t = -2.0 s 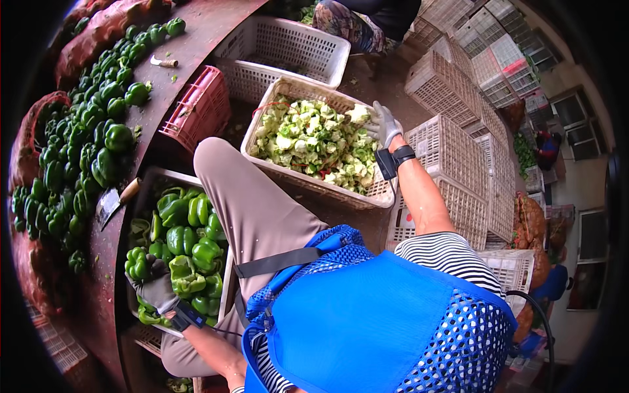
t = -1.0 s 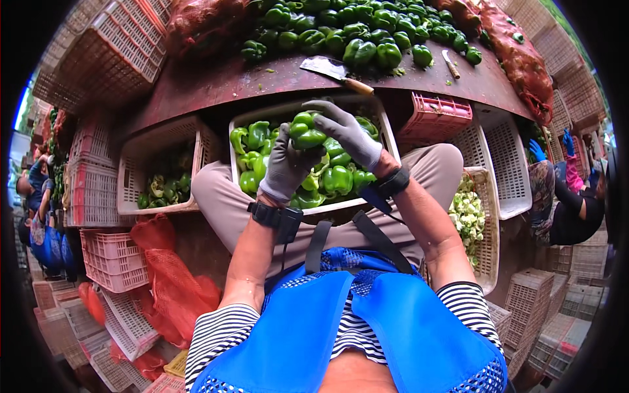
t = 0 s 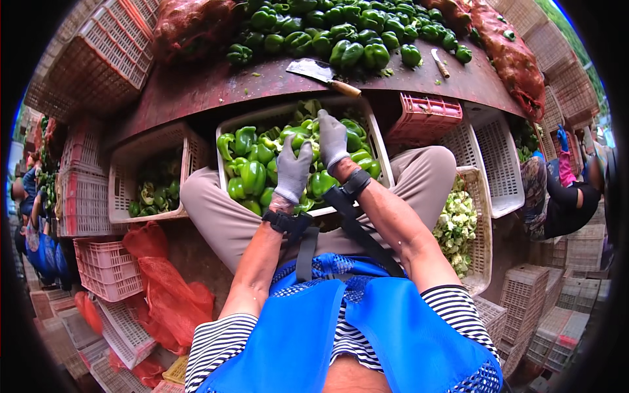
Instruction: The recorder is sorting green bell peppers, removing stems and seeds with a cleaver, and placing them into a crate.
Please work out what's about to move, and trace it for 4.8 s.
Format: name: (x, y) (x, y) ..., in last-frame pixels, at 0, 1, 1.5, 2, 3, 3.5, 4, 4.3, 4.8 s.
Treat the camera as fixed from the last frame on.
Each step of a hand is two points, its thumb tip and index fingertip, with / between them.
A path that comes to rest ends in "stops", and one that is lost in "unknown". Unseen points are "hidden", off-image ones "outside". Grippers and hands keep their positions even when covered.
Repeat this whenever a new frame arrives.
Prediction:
green bell pepper: (304, 143) (300, 138) (297, 140) (288, 136) hidden hidden hidden hidden hidden
green bell pepper: (346, 54) (346, 54) (346, 54) (346, 54) (346, 54) (343, 49) (325, 76) (295, 120) (294, 131)
left hand: (308, 142)/(301, 133) (294, 149)/(293, 131) (296, 136)/(295, 128) (286, 133)/(285, 133) (329, 153)/(319, 126) (332, 152)/(321, 123) (321, 114)/(294, 70) (287, 122)/(288, 113) (288, 140)/(287, 129)
right hand: (322, 107)/(313, 118) (300, 156)/(300, 139) (298, 146)/(300, 133) (292, 141)/(297, 136) (463, 159)/(462, 142) (340, 47)/(327, 42) (326, 52)/(320, 65) (300, 103)/(301, 104) (285, 132)/(297, 106)

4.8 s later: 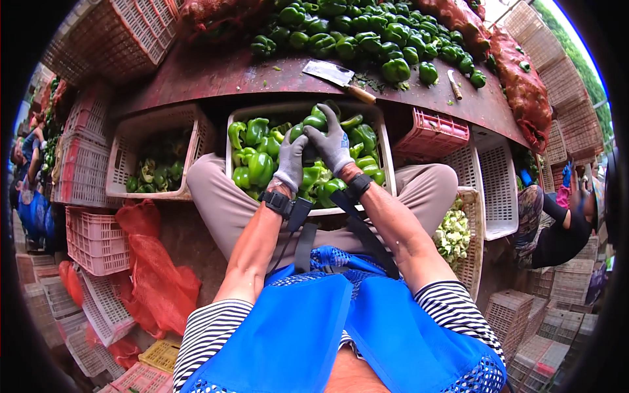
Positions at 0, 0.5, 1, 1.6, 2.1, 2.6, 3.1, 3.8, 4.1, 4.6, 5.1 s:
green bell pepper: (310, 129) (311, 146) (307, 150) (291, 146) (307, 161) (298, 146) (299, 139) hidden hidden hidden hidden
pale pepper core: hidden hidden hidden hidden hidden (316, 151) (318, 139) (334, 118) (349, 125) (335, 128) (333, 140)
left hand: (303, 137)/(303, 126) (304, 137)/(303, 134) (302, 138)/(299, 133) (277, 146)/(283, 122) (312, 172)/(310, 143) (300, 146)/(296, 135) (303, 139)/(296, 133) (299, 136)/(291, 108) (314, 122)/(308, 101) (325, 134)/(321, 123) (327, 147)/(322, 148)
right hand: (302, 128)/(316, 106) (302, 125)/(316, 118) (300, 120)/(311, 119) (332, 112)/(340, 102) (308, 172)/(314, 149) (303, 156)/(310, 139) (308, 143)/(316, 120) (337, 116)/(327, 103) (358, 115)/(344, 110) (347, 120)/(335, 111) (329, 144)/(334, 126)

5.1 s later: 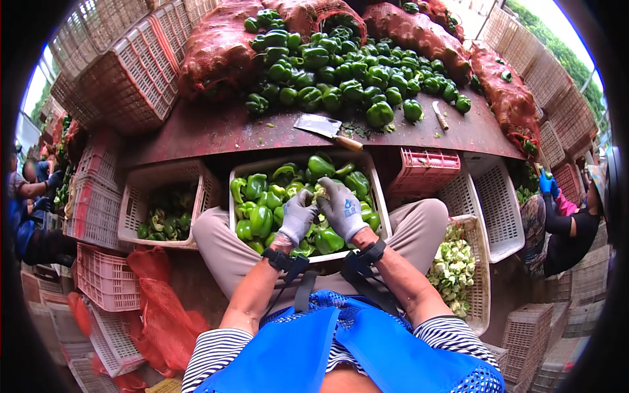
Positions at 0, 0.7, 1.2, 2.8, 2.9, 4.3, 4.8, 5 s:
green bell pepper: (379, 114) (379, 114) (392, 114) (280, 183) (278, 183) (293, 184) (285, 201) (285, 208)
left hand: (316, 199)/(312, 201) (305, 173)/(299, 173) (331, 177)/(332, 174) (264, 182)/(283, 175) (264, 184)/(282, 176) (266, 184)/(282, 173) (266, 191)/(276, 186) (271, 193)/(281, 190)
right hand: (316, 197)/(319, 180) (450, 205)/(454, 188) (387, 106)/(396, 98) (268, 192)/(262, 167) (266, 192)/(260, 168) (293, 159)/(284, 170) (289, 215)/(286, 198) (292, 220)/(287, 204)

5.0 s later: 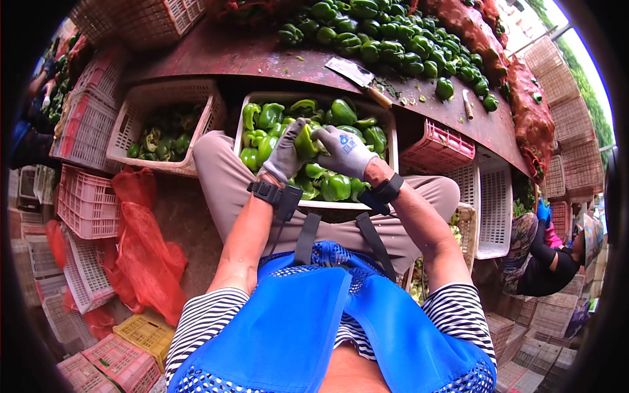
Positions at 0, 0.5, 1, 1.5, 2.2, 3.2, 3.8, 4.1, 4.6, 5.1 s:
cleaver with wooden handle: (356, 75) (356, 75) (356, 75) (356, 75) (356, 75) (356, 75) (351, 75) (348, 77) (352, 65) (349, 58)
green bell pepper: (307, 141) (300, 135) (305, 142) (303, 145) (278, 91) (295, 97) hidden hidden hidden hidden
green bell pepper: hidden hidden hidden hidden hidden hidden hidden hidden outside (320, 20)
left hand: (296, 121)/(306, 122) (289, 119)/(295, 117) (297, 122)/(299, 120) (299, 123)/(297, 127) (276, 75)/(270, 73) (312, 78)/(305, 67) outside outside outside (306, 36)/(294, 29)
right hand: (314, 155)/(312, 137) (304, 151)/(300, 133) (303, 147)/(302, 136) (302, 160)/(305, 143) (428, 130)/(419, 122) (463, 206)/(471, 195) (368, 78)/(367, 68) (369, 82)/(366, 67) (368, 74)/(369, 56) (347, 65)/(353, 57)

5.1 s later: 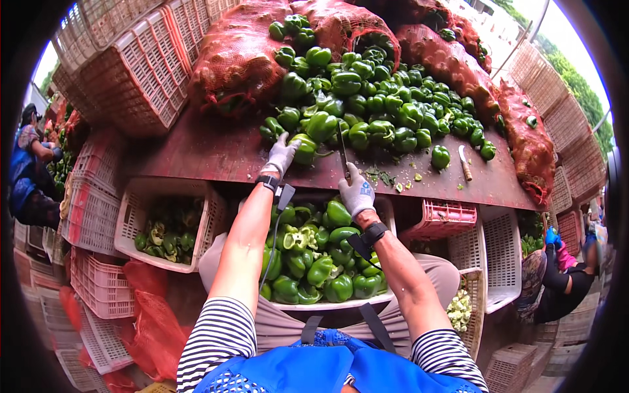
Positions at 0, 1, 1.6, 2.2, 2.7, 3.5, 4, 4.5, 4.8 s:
cleaver with wooden handle: (343, 154) (317, 143) (317, 152) (416, 151) (476, 146) (441, 148) (436, 153) (388, 173) (376, 180)
green bell pepper: (302, 148) (315, 153) (313, 161) hidden hidden (298, 168) stops
green bell pepper: (321, 126) (321, 126) (321, 126) (321, 126) (333, 148) (342, 166) (348, 174) stops
left hand: (295, 140)/(282, 129) (303, 156)/(298, 148) (298, 164)/(297, 158) (348, 145)/(342, 140) (358, 152)/(353, 137) (381, 163)/(361, 153) (383, 169)/(364, 163) (363, 165)/(346, 164) (358, 166)/(341, 166)
right hand: (339, 179)/(345, 164) (329, 162)/(331, 156) (330, 176)/(333, 168) (437, 197)/(432, 179) (479, 175)/(482, 165) (464, 192)/(461, 181) (463, 197)/(467, 184) (411, 202)/(411, 194) (393, 205)/(394, 199)

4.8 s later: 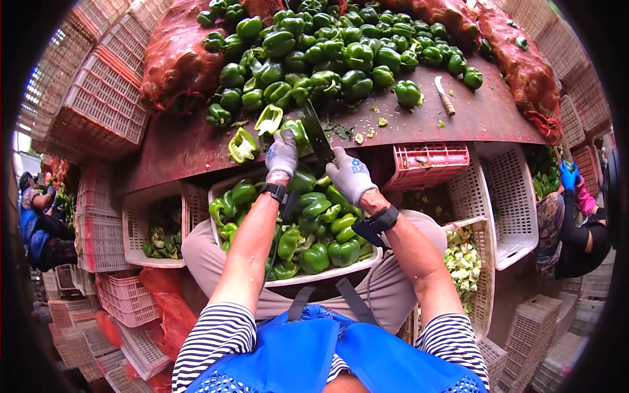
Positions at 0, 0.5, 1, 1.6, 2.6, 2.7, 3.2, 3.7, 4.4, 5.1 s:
cleaver with wooden handle: (317, 136) (291, 126) (292, 121) (373, 96) (289, 146) (289, 144) (256, 137) (291, 120) (370, 103) (323, 84)
green bell pepper: (295, 137) (290, 133) (287, 126) (317, 121) stops
green bell pepper: (278, 94) (278, 94) (278, 94) (305, 82) (274, 141) (276, 141) (265, 140) (267, 135) (262, 140) (257, 146)
green bell pepper: hidden hidden hidden hidden (301, 94) (301, 94) (301, 94) (301, 94) (328, 100) (321, 101)
left hand: (286, 127)/(276, 131) (278, 128)/(276, 136) (288, 122)/(271, 121) (320, 92)/(330, 68) (267, 138)/(254, 141) (269, 138)/(255, 140) (255, 144)/(250, 147) (243, 129)/(237, 127) (326, 107)/(318, 82) (317, 107)/(304, 93)
right hand: (327, 162)/(332, 154) (300, 150)/(305, 145) (307, 145)/(311, 137) (372, 129)/(372, 123) (312, 173)/(314, 163) (314, 170)/(315, 160) (275, 156)/(279, 149) (310, 153)/(315, 144) (374, 139)/(377, 132) (338, 107)/(339, 104)

